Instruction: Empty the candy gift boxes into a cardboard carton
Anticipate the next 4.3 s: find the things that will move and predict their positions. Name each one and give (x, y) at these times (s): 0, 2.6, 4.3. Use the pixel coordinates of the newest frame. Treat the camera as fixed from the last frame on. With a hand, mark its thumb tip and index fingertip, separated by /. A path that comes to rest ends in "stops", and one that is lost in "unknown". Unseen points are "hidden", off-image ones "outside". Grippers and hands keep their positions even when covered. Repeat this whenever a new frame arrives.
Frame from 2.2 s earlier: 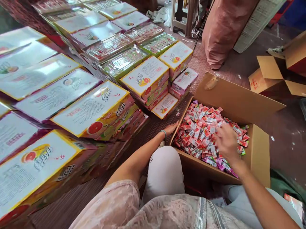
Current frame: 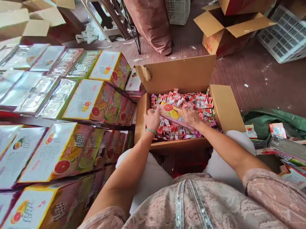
yellow and pink grapefruit candy box: (173, 116) (176, 108) (179, 97)
left hand: (163, 106)/(160, 109) (170, 119)/(170, 101) (152, 96)/(143, 74)
right hand: (180, 113)/(181, 112) (185, 114)/(181, 100) (221, 73)/(199, 72)

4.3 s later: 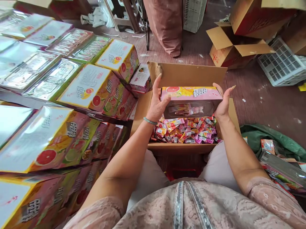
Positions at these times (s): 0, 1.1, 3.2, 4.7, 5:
yellow and pink grapefruit candy box: (191, 102) (149, 69) hidden hidden hidden
green and pink guava candy box: hidden hidden (135, 108) (126, 132) (105, 118)
left hand: (169, 97)/(162, 74) (107, 86)/(128, 82) (144, 115)/(139, 118) (127, 143)/(113, 137) (96, 139)/(75, 119)
right hand: (237, 88)/(213, 82) (156, 132)/(157, 122) (142, 131)/(147, 132) (142, 129)/(145, 130) (148, 130)/(147, 120)

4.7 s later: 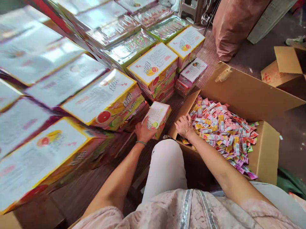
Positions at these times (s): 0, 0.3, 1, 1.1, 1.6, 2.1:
green and pink guava candy box: (157, 118) (166, 105) (229, 134) (228, 133) (213, 135) (212, 135)
left hand: (155, 129)/(146, 118) (156, 123)/(143, 96) (232, 135)/(224, 116) (230, 134)/(222, 116) (220, 137)/(216, 126) (214, 135)/(210, 127)
right hand: (174, 123)/(175, 124) (188, 130)/(189, 120) (237, 138)/(239, 123) (227, 136)/(236, 125) (209, 147)/(214, 132) (209, 146)/(213, 137)

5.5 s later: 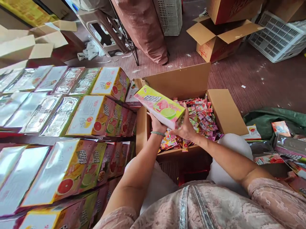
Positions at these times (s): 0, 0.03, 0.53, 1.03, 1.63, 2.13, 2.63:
green and pink guava candy box: (160, 106) (161, 105) (176, 104) (176, 102) (165, 90) (163, 90) (112, 81)
left hand: (150, 107)/(162, 103) (149, 107)/(161, 103) (141, 98)/(158, 94) unknown
right hand: (168, 130)/(179, 103) (170, 126)/(181, 101) (196, 98)/(194, 86) (206, 99)/(197, 86) (204, 99)/(197, 85) (182, 116)/(181, 104) (165, 137)/(167, 123)

